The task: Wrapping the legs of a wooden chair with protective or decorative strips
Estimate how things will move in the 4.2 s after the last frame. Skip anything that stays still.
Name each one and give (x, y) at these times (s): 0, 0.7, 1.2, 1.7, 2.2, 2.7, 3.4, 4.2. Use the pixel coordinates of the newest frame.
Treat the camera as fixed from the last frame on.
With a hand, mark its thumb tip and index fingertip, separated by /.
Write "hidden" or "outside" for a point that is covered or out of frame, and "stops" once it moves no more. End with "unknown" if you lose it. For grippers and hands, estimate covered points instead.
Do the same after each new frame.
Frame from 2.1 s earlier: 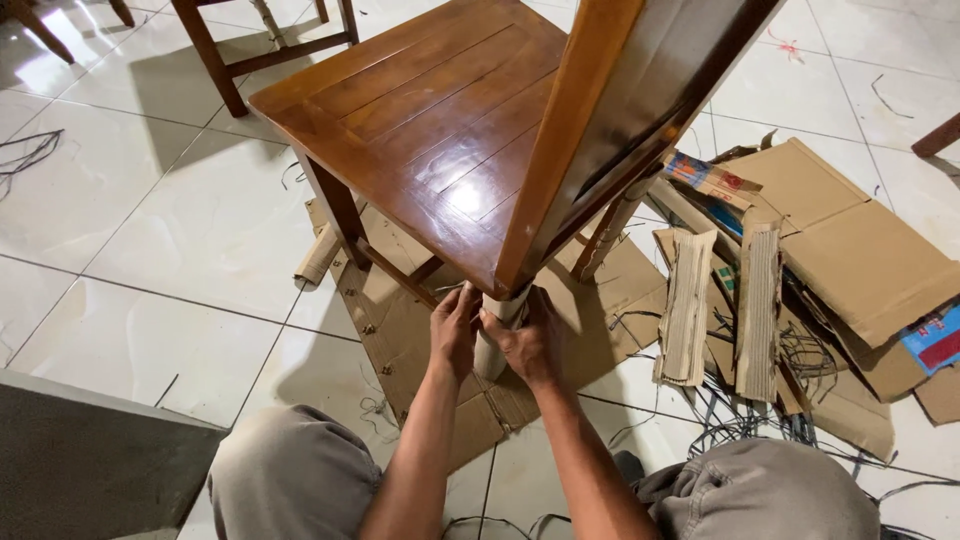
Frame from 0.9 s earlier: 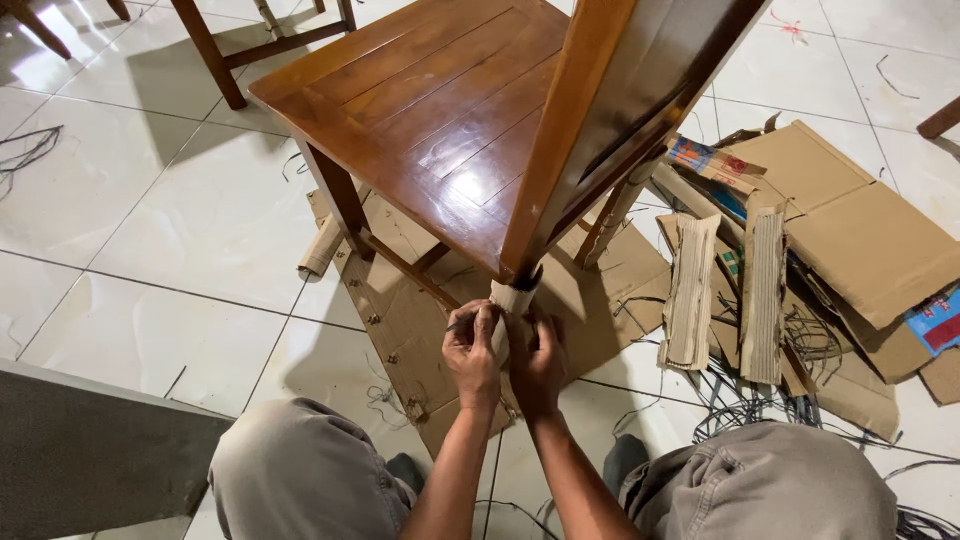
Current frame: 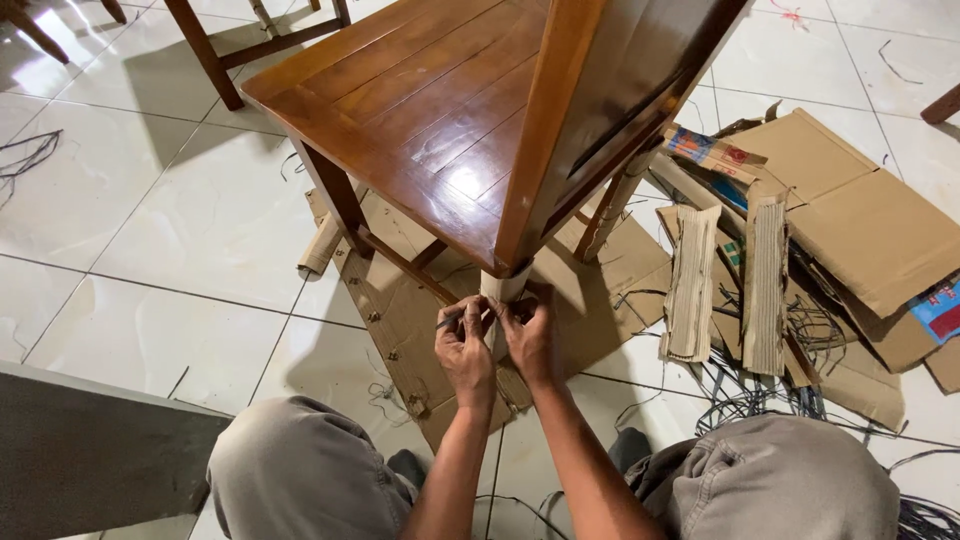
left hand: (472, 302)/(481, 304) (493, 310)/(495, 310) (501, 310)/(501, 311) (503, 315)/(504, 316) (505, 317)/(504, 315) (499, 325)/(499, 320) (488, 328)/(488, 325) (497, 319)/(497, 318)
right hand: (489, 300)/(529, 283) (504, 306)/(525, 290) (517, 301)/(521, 301) (508, 321)/(505, 318) (502, 340)/(500, 341) (507, 305)/(505, 313) (507, 311)/(504, 317) (507, 321)/(498, 318)

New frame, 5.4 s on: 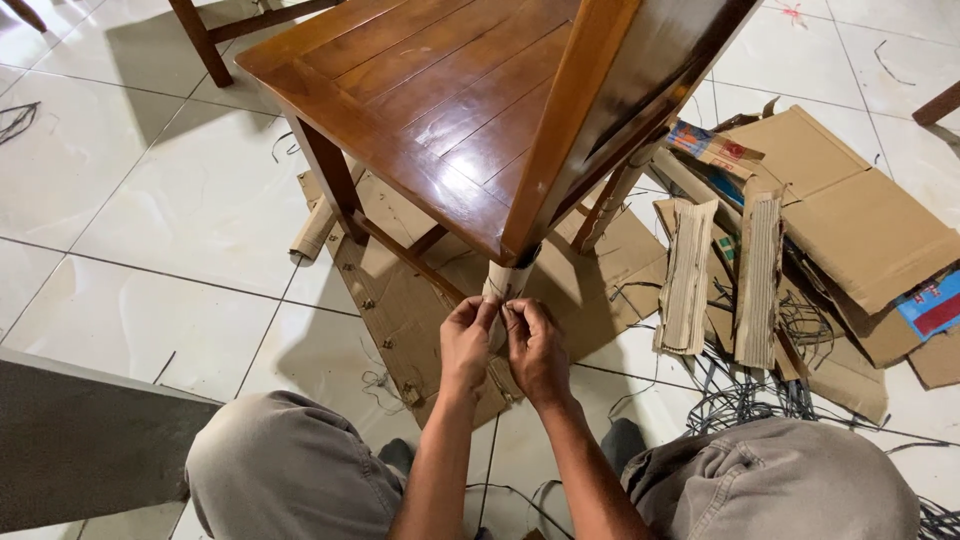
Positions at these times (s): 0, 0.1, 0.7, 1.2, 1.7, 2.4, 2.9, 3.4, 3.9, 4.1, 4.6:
left hand: (492, 299)/(497, 303) (493, 300)/(496, 305) (498, 303)/(497, 296) (493, 305)/(493, 301) (482, 286)/(486, 291) (483, 293)/(495, 297) (472, 280)/(480, 283) (493, 295)/(499, 298) (497, 297)/(503, 292) (497, 296)/(506, 288) (504, 295)/(507, 291)
right hand: (503, 310)/(503, 312) (505, 309)/(504, 311) (508, 311)/(500, 308) (509, 307)/(502, 306) (529, 296)/(532, 305) (530, 284)/(528, 289) (523, 294)/(526, 305) (512, 297)/(505, 296) (511, 298)/(505, 290) (515, 300)/(509, 291) (520, 306)/(512, 295)

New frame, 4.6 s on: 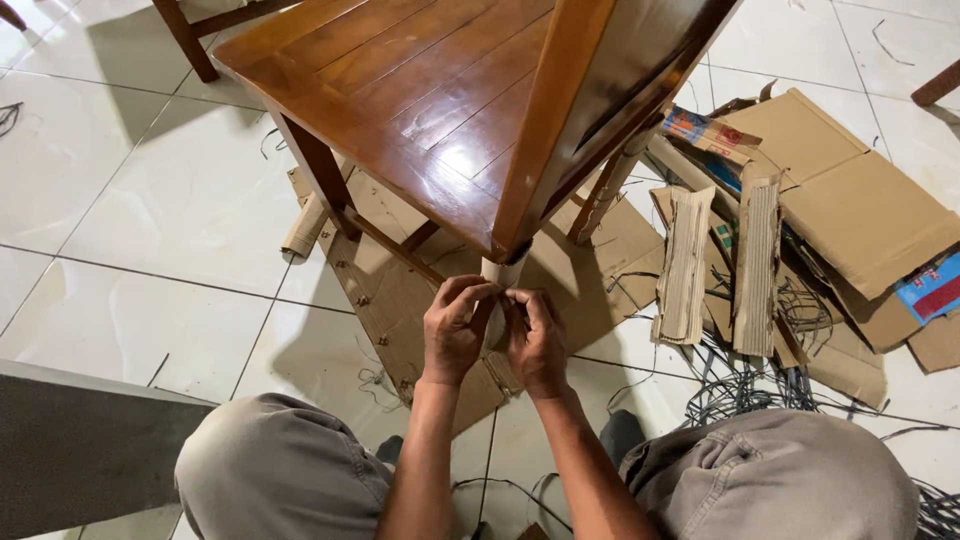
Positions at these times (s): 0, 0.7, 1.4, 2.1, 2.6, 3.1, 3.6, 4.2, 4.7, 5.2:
right hand: (511, 306)/(502, 295) (508, 301)/(505, 293) (504, 306)/(498, 290) (503, 306)/(500, 299) (501, 301)/(497, 300) (500, 299)/(498, 299) (514, 307)/(512, 305) (509, 312)/(509, 315) (504, 313)/(503, 319) (505, 319)/(501, 322)

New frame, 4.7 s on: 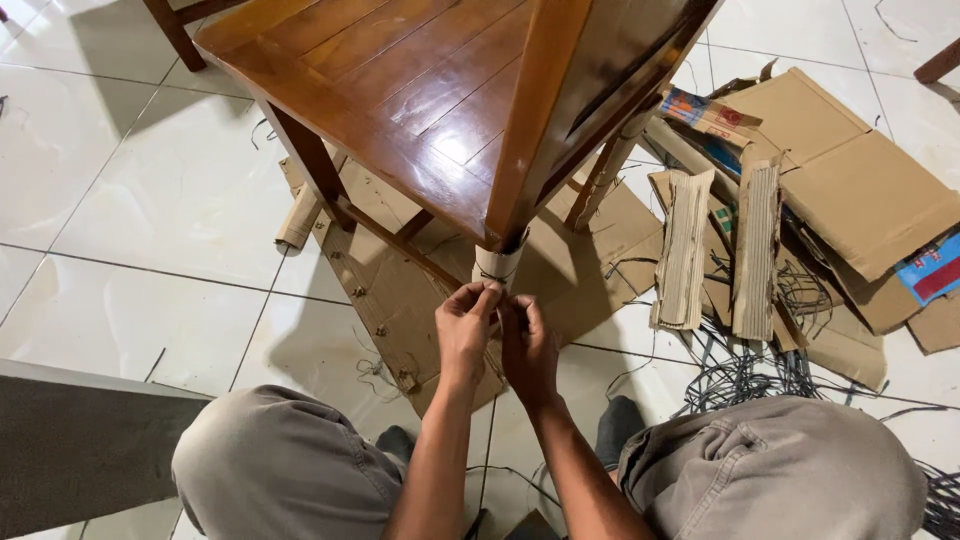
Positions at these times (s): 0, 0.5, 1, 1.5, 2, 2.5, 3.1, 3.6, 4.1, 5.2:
black tie string: hidden hidden hidden hidden hidden hidden hidden hidden (706, 388) (584, 399)
left hand: (498, 288)/(499, 289) (494, 286)/(495, 288) (494, 299)/(491, 294) (485, 335)/(480, 336) (520, 385)/(516, 385) (557, 407)/(555, 408) (561, 383)/(559, 384) (563, 398)/(562, 399) (569, 401)/(565, 401) (574, 379)/(573, 384)
right hand: (499, 306)/(498, 312) (500, 312)/(496, 314) (503, 329)/(500, 331) (501, 365)/(504, 360) (529, 394)/(531, 395) (585, 411)/(602, 396) (550, 410)/(556, 386) (627, 403)/(643, 391) (679, 409)/(688, 400) (582, 405)/(584, 404)

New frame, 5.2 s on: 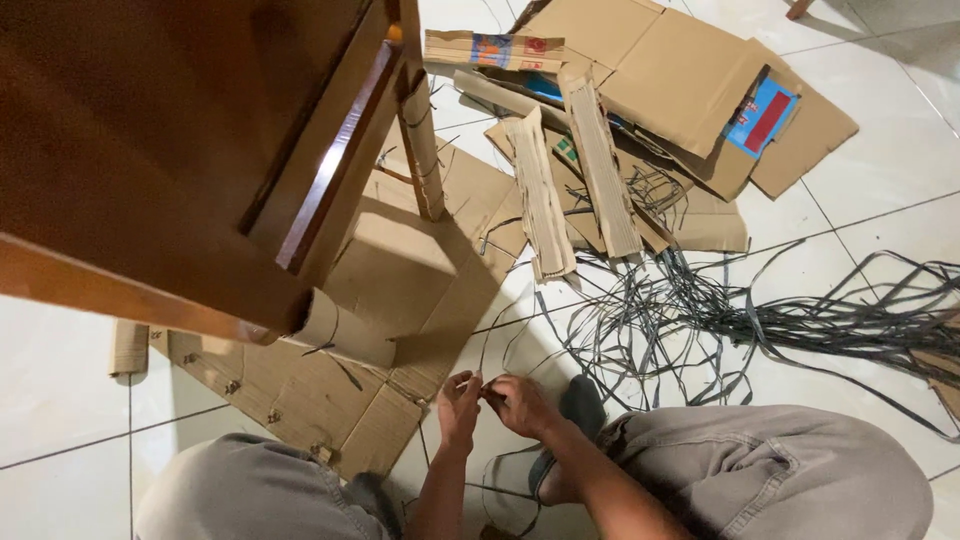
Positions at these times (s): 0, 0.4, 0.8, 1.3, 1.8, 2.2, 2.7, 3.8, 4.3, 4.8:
black tie string: (489, 391) (477, 390) (456, 386) (376, 356) (380, 393) (373, 394) (344, 382) (353, 377) (367, 371) (365, 379)
left hand: (474, 376)/(478, 379) (463, 380)/(468, 374) (452, 389)/(454, 380) (348, 378)/(308, 354) (327, 373)/(315, 359) (326, 381)/(297, 358) (290, 364)/(313, 352) (299, 342)/(309, 339) (316, 367)/(319, 368) (336, 377)/(335, 379)
right hand: (487, 401)/(489, 399) (477, 395)/(481, 391) (455, 368)/(456, 375) (381, 333)/(382, 333) (370, 343)/(369, 348) (368, 345)/(371, 346) (351, 315)/(349, 320) (348, 315)/(345, 321) (373, 333)/(376, 342) (373, 373)/(374, 369)

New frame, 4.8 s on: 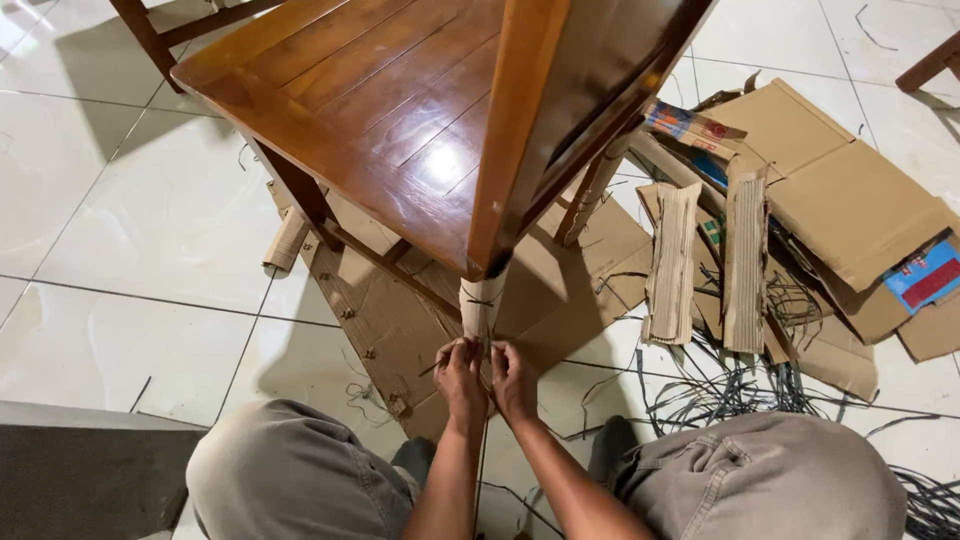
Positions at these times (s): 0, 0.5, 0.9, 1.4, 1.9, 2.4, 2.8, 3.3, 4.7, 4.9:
black tie string: (483, 353) (484, 351) (483, 352) (482, 350) (483, 349) (483, 344) (479, 343) (482, 335) (482, 330) (488, 329)
left hand: (461, 339)/(460, 342) (480, 346)/(480, 348) (483, 350)/(477, 348) (483, 360)/(477, 354) (480, 359)/(478, 358) (473, 355)/(473, 349) (454, 334)/(465, 340) (461, 336)/(479, 335) (461, 334)/(460, 338) (457, 331)/(462, 338)
right hand: (492, 351)/(492, 348) (485, 383)/(483, 349) (485, 379)/(482, 366) (476, 344)/(481, 345) (479, 342)/(481, 351) (489, 352)/(478, 343) (485, 345)/(486, 345) (484, 345)/(487, 351) (507, 331)/(512, 336) (519, 323)/(515, 330)

